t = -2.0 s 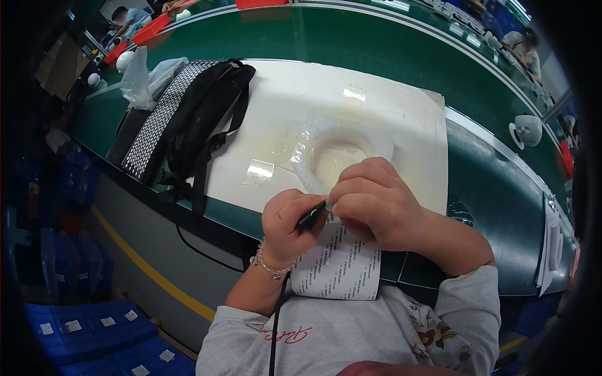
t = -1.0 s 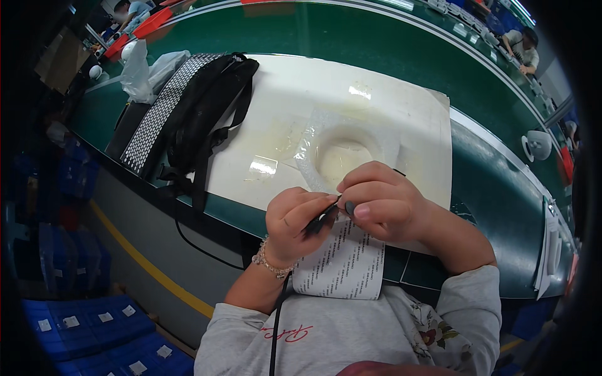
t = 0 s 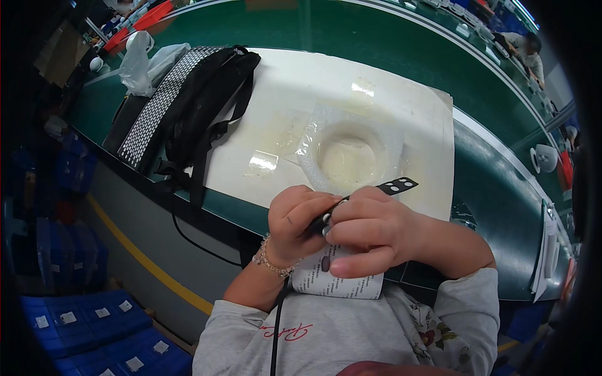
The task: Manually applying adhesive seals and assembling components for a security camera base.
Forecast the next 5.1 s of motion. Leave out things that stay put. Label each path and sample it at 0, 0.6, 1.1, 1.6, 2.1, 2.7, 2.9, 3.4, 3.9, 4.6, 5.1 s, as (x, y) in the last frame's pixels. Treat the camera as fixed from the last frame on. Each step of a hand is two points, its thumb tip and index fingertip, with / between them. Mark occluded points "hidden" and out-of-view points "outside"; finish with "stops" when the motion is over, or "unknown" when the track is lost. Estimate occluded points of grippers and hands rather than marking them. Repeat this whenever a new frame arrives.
used black pad sheet with white dots: (337, 263) (282, 58) (286, 144) (271, 150) (254, 143) (237, 162) (234, 167) (230, 185) (232, 182) (71, 59) (156, 96)
small black adhesive pad: hidden (506, 96) (521, 103) (440, 102) (411, 113) (405, 116) (409, 115) hidden hidden hidden hidden
small black adhesive pad: hidden (529, 88) (542, 97) (455, 83) (422, 92) (412, 95) (415, 95) hidden hidden hidden hidden
small black adhesive pad: hidden (554, 90) hidden (480, 70) (444, 73) (426, 79) (429, 83) hidden hidden hidden hidden
right hand: (337, 258)/(331, 259) (510, 107)/(552, 95) unknown

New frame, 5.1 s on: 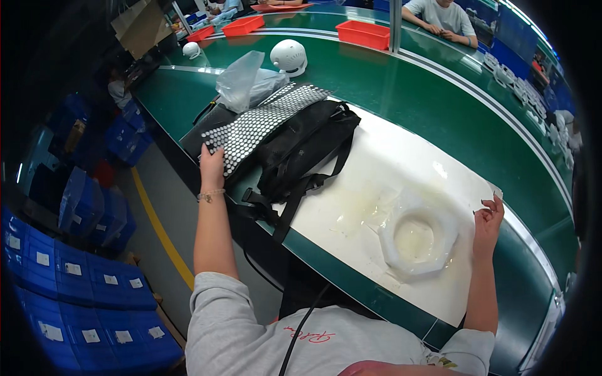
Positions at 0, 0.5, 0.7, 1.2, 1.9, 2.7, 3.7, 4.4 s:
full black pad sheet with printed backing: hidden hidden hidden hidden (209, 129) (210, 131) (208, 250) (341, 228)
left hand: (221, 148)/(215, 135) (217, 163)/(196, 146) (220, 163)/(197, 136) (271, 135)/(260, 121) (246, 142)/(232, 128) (198, 149)/(202, 148) (125, 113)/(135, 105) (363, 133)/(358, 132)
right hand: (480, 213)/(494, 194) (477, 215)/(491, 195) (478, 214)/(490, 195) (476, 215)/(487, 196) (478, 213)/(489, 196) (492, 214)/(502, 200) (492, 212)/(505, 197) (482, 216)/(495, 200)

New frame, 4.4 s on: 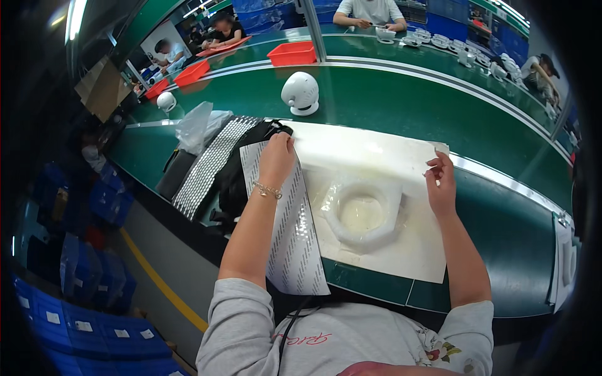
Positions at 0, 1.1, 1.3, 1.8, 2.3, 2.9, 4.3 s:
white round camera with base: (301, 93) (323, 108) (324, 148) (370, 213) (361, 199) (368, 199) (366, 200)
small black adhesive pad: hidden hidden hidden hidden (394, 172) (374, 175) (372, 175)
small black adhesive pad: hidden hidden hidden hidden (402, 152) (369, 163) (352, 189)
small black adhesive pad: hidden hidden hidden hidden (418, 128) (376, 130) (378, 206)
left hand: (291, 140)/(288, 141) (310, 135)/(313, 127) (305, 176)/(308, 165) (392, 207)/(375, 201) (362, 240)/(333, 173) (373, 235)/(349, 177) (378, 246)/(350, 175)
right hand: (430, 173)/(436, 152) (425, 172)/(429, 152) (427, 171)/(432, 152) (430, 173)/(435, 153) (403, 176)/(419, 130) (387, 178)/(379, 133) (387, 215)/(387, 206)

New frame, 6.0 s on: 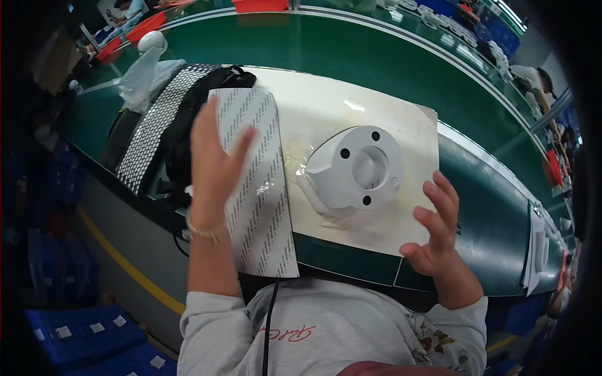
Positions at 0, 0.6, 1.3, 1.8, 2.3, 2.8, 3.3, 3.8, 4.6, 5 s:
full black pad sheet with printed backing: (256, 183) (250, 185) (243, 204) (250, 203) (258, 195) (271, 176) (276, 170) (274, 167) (270, 176) (269, 209)
white round camera with base: (356, 169) (356, 169) (356, 169) (356, 169) (356, 169) (367, 169) (373, 168) (377, 166) (449, 84) (507, 148)
small black adhesive pad: hidden hidden hidden (248, 228) (327, 254) (395, 183) (393, 183) (394, 183) hidden hidden
left hand: (256, 133)/(213, 100) (214, 112)/(210, 106) (256, 225)/(247, 230) (258, 228)/(245, 228) (263, 218)/(262, 212) (290, 202)/(321, 185) (291, 201)/(333, 184) (293, 203)/(329, 184) (272, 214)/(294, 202) (260, 246)/(271, 245)
right hand: (397, 250)/(408, 209) (396, 238)/(401, 221) (278, 255)/(257, 236) (278, 245)/(267, 236) (334, 240)/(342, 235) (402, 183)/(396, 180) (399, 198)/(396, 182) (381, 152)/(376, 121) (436, 106)/(437, 106) (391, 149)/(393, 108)

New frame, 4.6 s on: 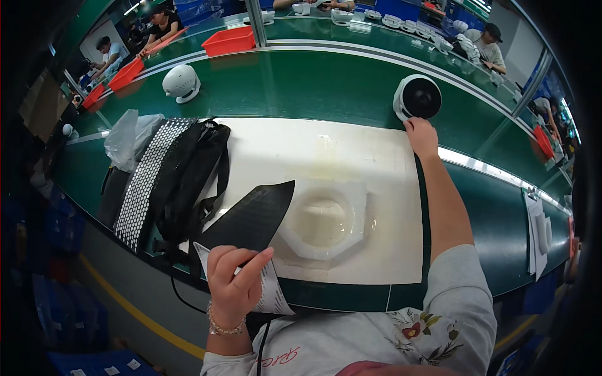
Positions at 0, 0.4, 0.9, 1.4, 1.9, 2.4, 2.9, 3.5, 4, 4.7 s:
full black pad sheet with printed backing: (246, 230) (245, 262) (229, 284) (252, 288) (250, 280) (253, 279) (248, 276) (241, 269) (246, 267) (246, 270)
white round camera with base: (418, 100) (512, 154) stops
left hand: (254, 262)/(269, 251) (243, 293)/(250, 293) (190, 327)/(105, 274) (210, 256)/(217, 235) (216, 265)/(211, 232) (233, 275)/(221, 247) (221, 259)/(215, 248) (213, 258)/(182, 218) (217, 261)/(188, 236) (202, 265)/(199, 252)
right hand: (409, 122)/(411, 122) (358, 186)/(356, 144) (260, 271)/(238, 249) (293, 271)/(266, 271) (304, 247)/(267, 241) (278, 268)/(262, 235) (272, 265)/(255, 222) (279, 271)/(253, 199) (278, 242)/(265, 210) (278, 251)/(269, 213)

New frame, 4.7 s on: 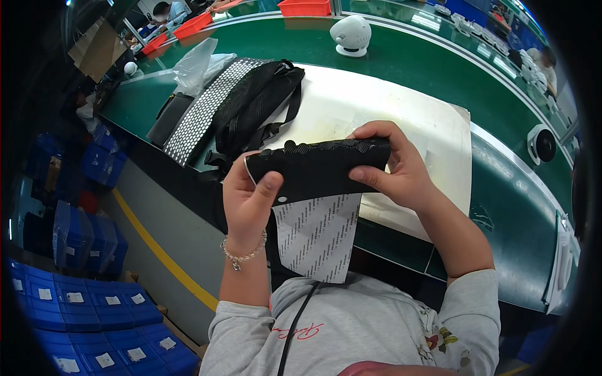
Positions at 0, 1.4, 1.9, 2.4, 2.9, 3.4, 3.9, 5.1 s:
full black pad sheet with printed backing: (318, 190) (320, 200) (319, 199) (317, 206) (326, 199) (330, 186) (330, 192) (342, 246)
white round camera with base: (351, 36) (351, 36) (351, 36) (351, 36) (351, 36) (438, 62) (443, 74) (398, 153)
left hand: (274, 170)/(271, 162) (301, 192)/(278, 144) (290, 190)/(280, 168) (300, 192)/(297, 179) (305, 182)/(300, 178) (310, 180)/(302, 173) (305, 183)/(299, 177) (324, 246)/(335, 230)
right hand: (353, 179)/(355, 137) (352, 199)/(350, 133) (355, 178)/(354, 150) (348, 193)/(346, 166) (357, 181)/(356, 163) (418, 89)/(425, 82) (446, 74)/(452, 73) (379, 244)/(384, 238)

